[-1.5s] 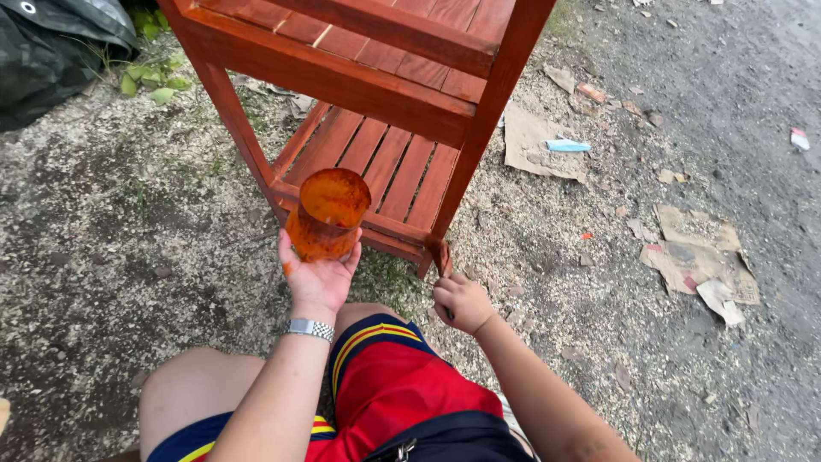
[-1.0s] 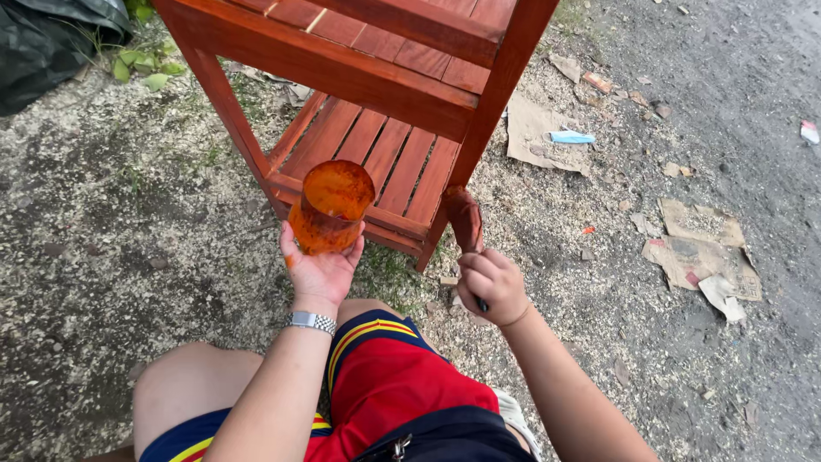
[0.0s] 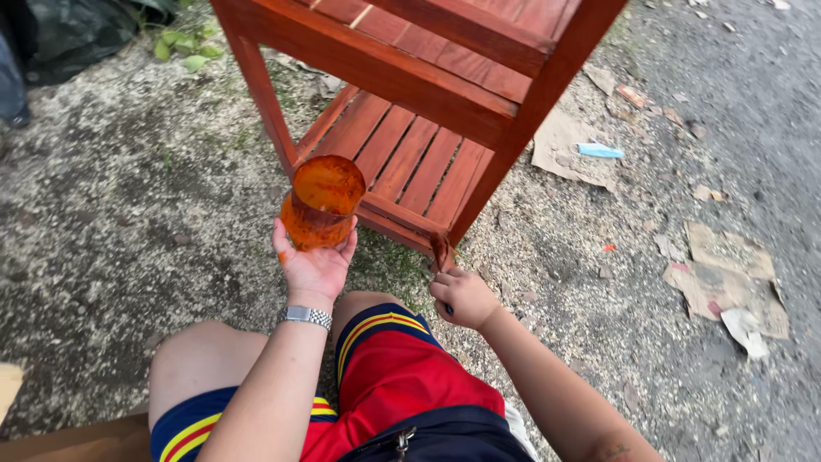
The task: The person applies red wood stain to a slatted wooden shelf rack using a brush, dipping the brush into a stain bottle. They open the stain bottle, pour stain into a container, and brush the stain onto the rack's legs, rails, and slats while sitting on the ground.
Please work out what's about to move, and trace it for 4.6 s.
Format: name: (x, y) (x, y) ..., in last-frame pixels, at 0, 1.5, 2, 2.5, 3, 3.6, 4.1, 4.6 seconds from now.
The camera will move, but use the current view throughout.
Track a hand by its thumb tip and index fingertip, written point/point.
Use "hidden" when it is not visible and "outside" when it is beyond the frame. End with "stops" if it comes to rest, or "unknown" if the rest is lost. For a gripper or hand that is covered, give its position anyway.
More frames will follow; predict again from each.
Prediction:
orange-stained plastic container: (322, 203) (273, 225) (280, 224) (253, 233) (237, 235) (232, 243) (236, 243) (247, 238)
stain brush with black and yellow handle: (444, 262) (352, 204) (430, 236) (296, 183) (334, 194) (322, 185) (290, 186) (344, 182)
left hand: (270, 215)/(317, 197) (224, 243)/(264, 220) (235, 243)/(275, 221) (204, 255)/(245, 231) (190, 257)/(227, 235) (185, 267)/(222, 240) (188, 264)/(223, 241) (200, 259)/(232, 236)
right hand: (438, 298)/(440, 295) (345, 242)/(348, 236) (430, 251)/(428, 249) (298, 198)/(287, 192) (333, 230)/(330, 223) (324, 220)/(321, 214) (288, 225)/(281, 211) (345, 169)/(342, 173)

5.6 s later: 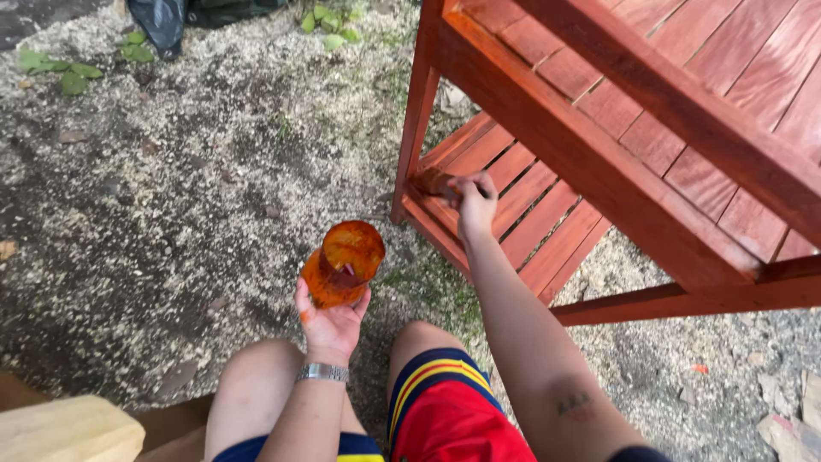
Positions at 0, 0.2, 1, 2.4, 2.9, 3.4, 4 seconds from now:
orange-stained plastic container: (343, 264) (342, 267) (343, 268) (347, 274) (356, 275) stops
stain brush with black and yellow handle: (446, 186) (416, 209) (458, 227) (515, 295) (486, 274) (478, 293) (531, 315)
left hand: (295, 275)/(323, 255) (295, 275)/(325, 256) (296, 277)/(325, 257) (299, 285)/(330, 261) (312, 282)/(342, 261) stops
right hand: (457, 171)/(458, 174) (428, 193)/(427, 197) (460, 214)/(463, 223) (471, 285)/(499, 286) (478, 270)/(480, 277) (480, 289)/(480, 300) (516, 310)/(517, 318)

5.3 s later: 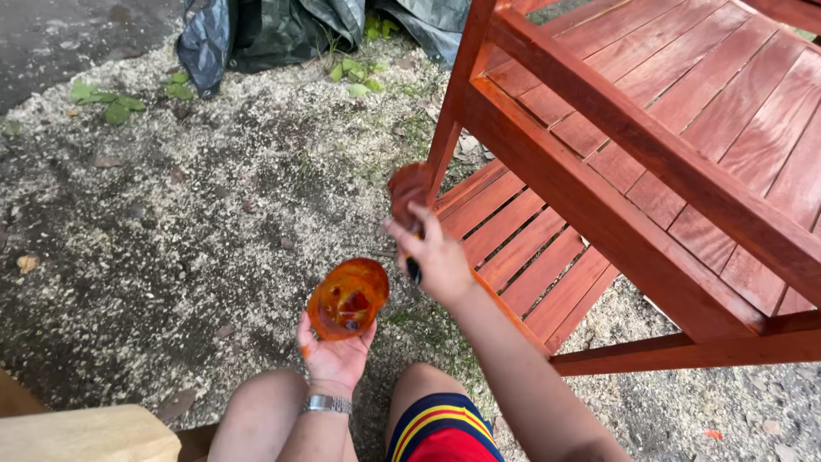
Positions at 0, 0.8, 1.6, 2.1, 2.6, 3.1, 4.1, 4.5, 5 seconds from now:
stain brush with black and yellow handle: (410, 212) (429, 175) (439, 189) (461, 178) (427, 186) (417, 224) (413, 247) (405, 245) (408, 262)
right hand: (414, 258)/(396, 234) (425, 226)/(423, 218) (430, 225)/(425, 208) (452, 190)/(453, 185) (420, 209)/(417, 206) (406, 248)/(405, 240) (406, 282)/(398, 270) (401, 274)/(397, 266) (392, 295)/(394, 278)

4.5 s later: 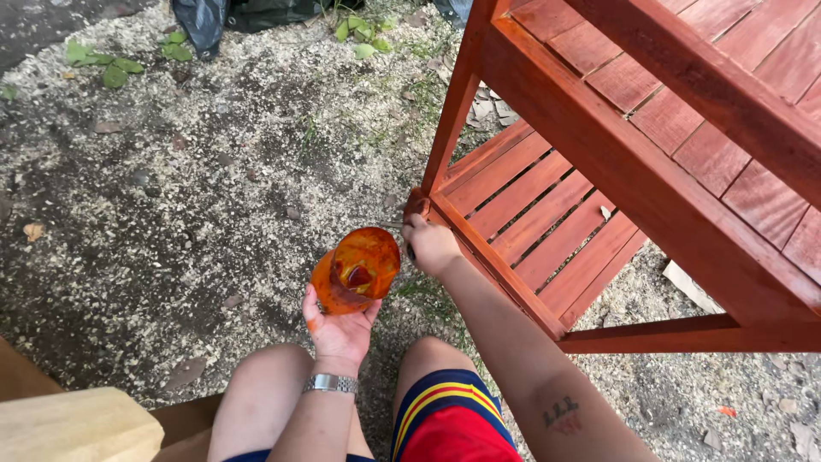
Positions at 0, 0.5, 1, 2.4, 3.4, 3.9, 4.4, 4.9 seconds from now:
orange-stained plastic container: (355, 271) (352, 269) (353, 273) (352, 276) (354, 277) (350, 273) (375, 289) (395, 297)
stain brush with black and yellow handle: (414, 214) (417, 232) (413, 229) (406, 241) (411, 237) (423, 237) (508, 314) (434, 346)
left hand: (305, 284)/(337, 261) (304, 286)/(333, 261) (304, 287)/(331, 264) (303, 292)/(330, 268) (305, 292)/(332, 268) (303, 290)/(331, 267) (326, 288)/(349, 263) (355, 288)/(376, 261)
right hand: (410, 245)/(405, 236) (400, 267)/(402, 249) (415, 265)/(403, 248) (392, 268)/(391, 249) (413, 270)/(404, 256) (426, 271)/(417, 263) (537, 329)/(528, 326) (414, 342)/(413, 338)

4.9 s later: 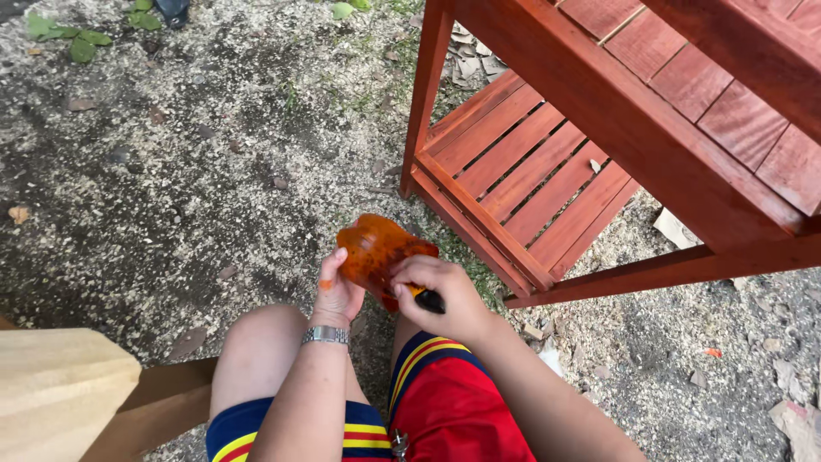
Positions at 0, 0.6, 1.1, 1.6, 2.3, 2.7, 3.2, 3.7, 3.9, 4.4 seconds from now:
orange-stained plastic container: (382, 254) (355, 237) (365, 233) (348, 236) (342, 241) (340, 240) stops
stain brush with black and yellow handle: (418, 294) (431, 242) (444, 243) (399, 216) (396, 199) (396, 201) (391, 197) (394, 206) (413, 219) (442, 250)
left hand: (341, 247)/(361, 221) (316, 240)/(341, 222) (322, 239)/(346, 228) (303, 250)/(322, 239) (297, 256)/(317, 243) (294, 254)/(316, 240) stops
right hand: (399, 291)/(398, 288) (498, 234)/(473, 244) (500, 249)/(478, 249) (388, 241)/(389, 234) (376, 239)/(377, 226) (388, 239)/(382, 218) (380, 237)/(376, 216) (392, 250)/(388, 239) (397, 246)/(397, 234) (427, 284)/(428, 278)

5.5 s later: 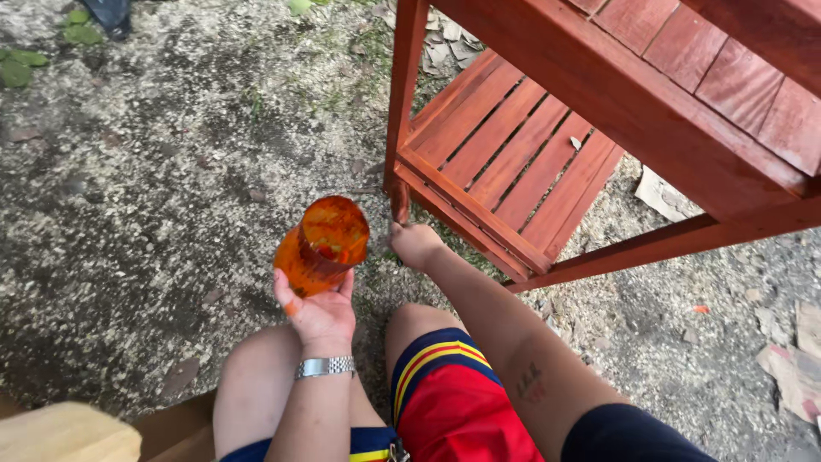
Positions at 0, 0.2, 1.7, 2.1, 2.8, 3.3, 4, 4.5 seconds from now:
orange-stained plastic container: (322, 245) (320, 246) (402, 269) (390, 268) (384, 267) (380, 269) (373, 270) (417, 279)
stain brush with black and yellow handle: (399, 209) (441, 234) (550, 333) (511, 307) (516, 302) (520, 304) (543, 339) (534, 318)
left hand: (272, 272)/(293, 249) (273, 272)/(295, 249) (352, 269)/(382, 249) (341, 273)/(371, 251) (335, 274)/(364, 250) (331, 276)/(362, 249) (331, 277)/(358, 251) (386, 284)/(410, 260)
right hand: (396, 243)/(399, 236) (444, 276)/(433, 267) (536, 367)/(527, 354) (508, 337)/(504, 333) (517, 336)/(517, 337) (515, 337)/(511, 335) (561, 334)/(550, 330) (582, 320)/(545, 306)

